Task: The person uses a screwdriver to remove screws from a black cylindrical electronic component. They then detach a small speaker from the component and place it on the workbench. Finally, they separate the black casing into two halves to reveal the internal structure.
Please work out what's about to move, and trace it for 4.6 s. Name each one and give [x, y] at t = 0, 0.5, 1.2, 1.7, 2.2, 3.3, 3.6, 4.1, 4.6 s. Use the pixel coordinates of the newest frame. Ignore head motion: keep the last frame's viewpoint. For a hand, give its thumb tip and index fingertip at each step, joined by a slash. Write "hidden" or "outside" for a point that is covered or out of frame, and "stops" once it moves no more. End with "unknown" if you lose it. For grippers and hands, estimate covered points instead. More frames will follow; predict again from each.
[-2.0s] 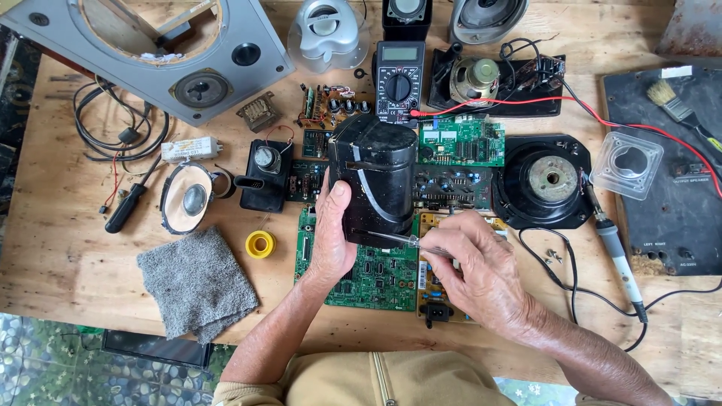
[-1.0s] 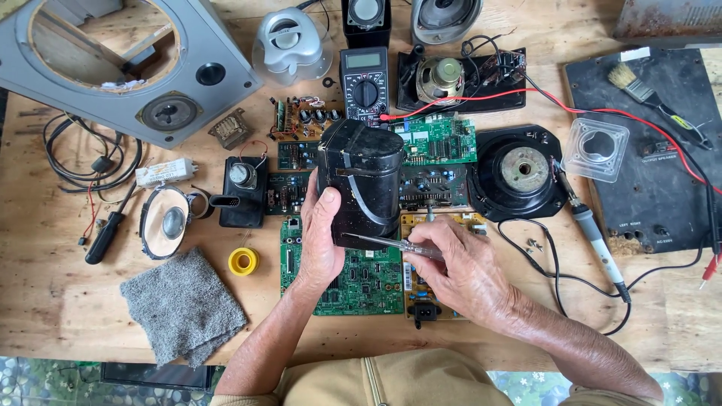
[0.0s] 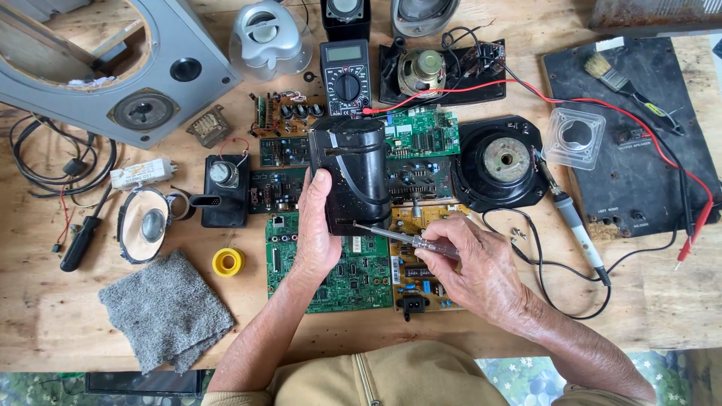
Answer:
black cylindrical speaker casing: [350, 174] [345, 174] [296, 190] [290, 195] stops
clear-handled tester screwdriver: [410, 239] [470, 231] [422, 264] [417, 261] [420, 260] stops
left hand: [325, 171]/[326, 152] [320, 163]/[332, 156] [262, 187]/[282, 174] [257, 192]/[272, 180] stops
right hand: [420, 244]/[424, 239] [475, 241]/[487, 228] [426, 266]/[424, 256] [434, 265]/[421, 262] [424, 264]/[426, 255] [426, 259]/[426, 250] stops

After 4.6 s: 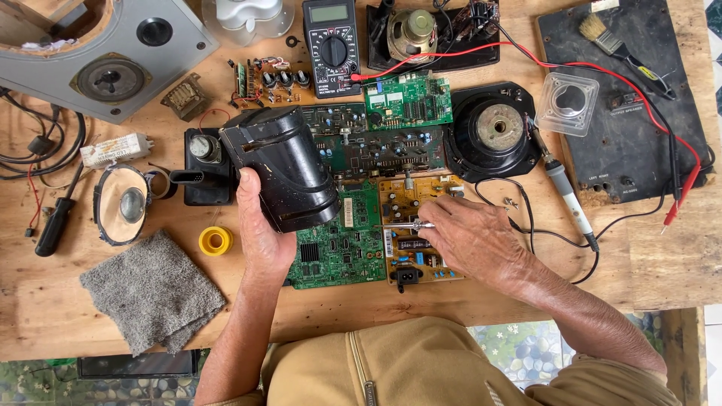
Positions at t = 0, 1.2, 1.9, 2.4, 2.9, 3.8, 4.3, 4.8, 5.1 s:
clear-handled tester screwdriver: [419, 226] [417, 220] [419, 220] [420, 224] [420, 227] [421, 225] [411, 227] [401, 216] [418, 213]
right hand: [419, 227]/[422, 217] [416, 221]/[417, 213] [418, 223]/[424, 217] [418, 227]/[424, 220] [418, 228]/[423, 224] [421, 227]/[423, 224] [417, 228]/[414, 223] [412, 210]/[415, 208] [419, 214]/[424, 210]

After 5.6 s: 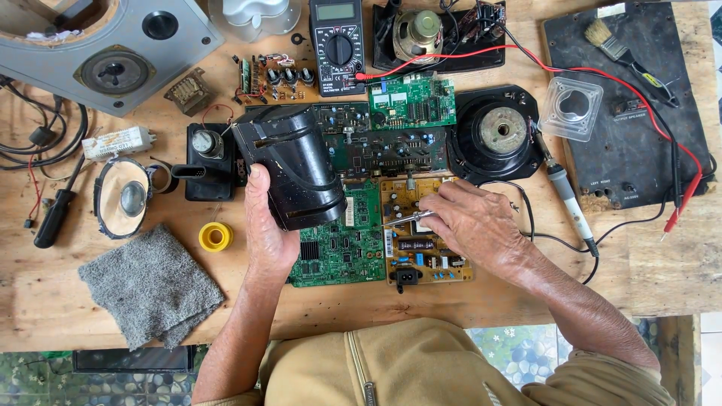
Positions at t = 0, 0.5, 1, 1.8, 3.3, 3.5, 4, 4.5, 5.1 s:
black cylindrical speaker casing: [290, 167] [297, 161] [339, 113] [328, 106] [331, 107] stops
clear-handled tester screwdriver: [421, 215] [422, 213] [423, 210] [422, 207] [424, 189] [418, 191] [410, 196] stops
left hand: [257, 163]/[269, 145] [264, 159]/[274, 141] [305, 111]/[320, 92] [289, 101]/[314, 84] [293, 107]/[315, 86] stops
right hand: [422, 217]/[425, 212] [422, 215]/[425, 209] [421, 213]/[425, 203] [425, 209]/[421, 205] [422, 193]/[426, 182] [418, 190]/[421, 181] [409, 195]/[411, 187] [413, 194]/[412, 187] [415, 193]/[414, 188]

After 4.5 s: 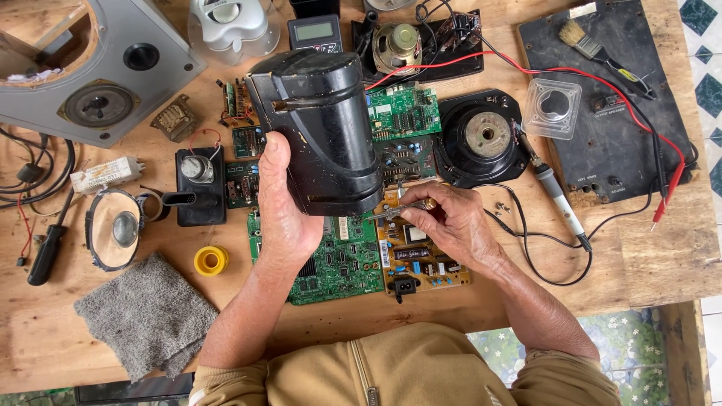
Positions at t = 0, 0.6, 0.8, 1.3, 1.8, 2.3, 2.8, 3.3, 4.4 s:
black cylindrical speaker casing: [316, 132] [317, 132] [317, 131] [317, 131] [320, 132] [320, 135] [292, 158] [290, 165] [381, 241]
clear-handled tester screwdriver: [400, 210] [402, 211] [400, 211] [399, 211] [399, 212] [402, 212] [396, 212] [399, 211] [433, 222]
left hand: [279, 135]/[299, 111] [280, 134]/[302, 112] [280, 134]/[303, 112] [281, 135]/[301, 113] [277, 133]/[304, 112] [275, 130]/[306, 113] [246, 155]/[275, 138] [247, 165]/[276, 150] [346, 236]/[375, 228]
right hand: [403, 207]/[401, 200] [404, 206]/[403, 201] [404, 208]/[402, 201] [400, 208]/[401, 201] [401, 211]/[402, 204] [403, 211]/[403, 206] [402, 209]/[400, 202] [405, 209]/[405, 200] [416, 219]/[421, 211]

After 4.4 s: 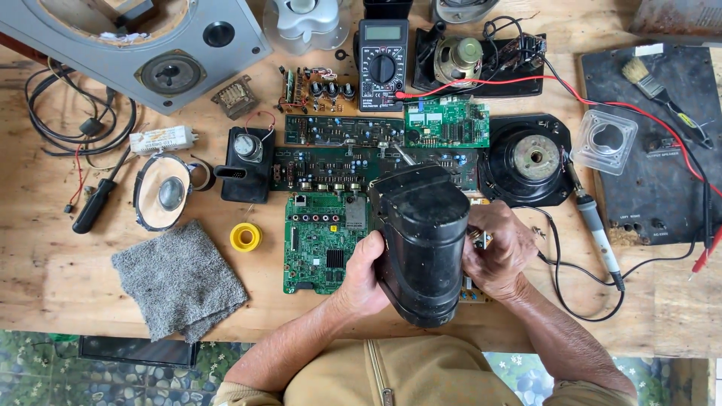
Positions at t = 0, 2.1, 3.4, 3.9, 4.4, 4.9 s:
black cylindrical speaker casing: [420, 244] [126, 285] hidden hidden hidden [214, 250]
clear-handled tester screwdriver: [474, 233] [172, 218] hidden hidden hidden [265, 209]
black grille panel with small speaker: [247, 165] [248, 161] [257, 134] [235, 166] [435, 167] [414, 198]
left hand: [386, 233]/[415, 230] [56, 339]/[144, 226] unknown
right hand: [457, 228]/[463, 220] [240, 126]/[245, 128] [265, 155]/[234, 142] [253, 167]/[244, 156] [458, 178]/[427, 179] [450, 211]/[413, 204]

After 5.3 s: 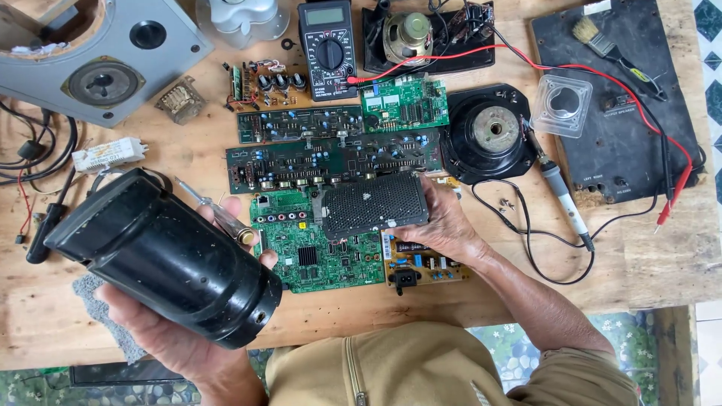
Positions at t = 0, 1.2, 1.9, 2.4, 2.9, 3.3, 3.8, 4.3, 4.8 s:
black cylindrical speaker casing: [165, 259] [173, 255] [172, 255] [170, 253] [181, 247] [187, 240] [198, 231] stops
clear-handled tester screwdriver: [220, 214] [226, 213] [225, 214] [228, 215] [235, 210] [233, 201] [245, 196] [247, 196] [241, 197]
black grille panel with small speaker: [373, 204] [376, 207] [384, 194] [411, 171] [438, 172] [537, 164] [524, 139] [491, 156] [484, 166]
left hand: [108, 291]/[174, 198] [120, 286]/[205, 204] [116, 286]/[203, 204] [118, 285]/[190, 193] [128, 277]/[207, 193] [132, 265]/[210, 191] [149, 252]/[233, 193] [155, 249]/[230, 191] [161, 246]/[227, 197]
right hand: [387, 231]/[393, 194] [386, 225]/[402, 183] [396, 220]/[402, 183] [433, 193]/[414, 178] [453, 199]/[437, 179] [540, 193]/[552, 161] [525, 164]/[542, 138] [490, 180]/[518, 151] [482, 185]/[516, 147]

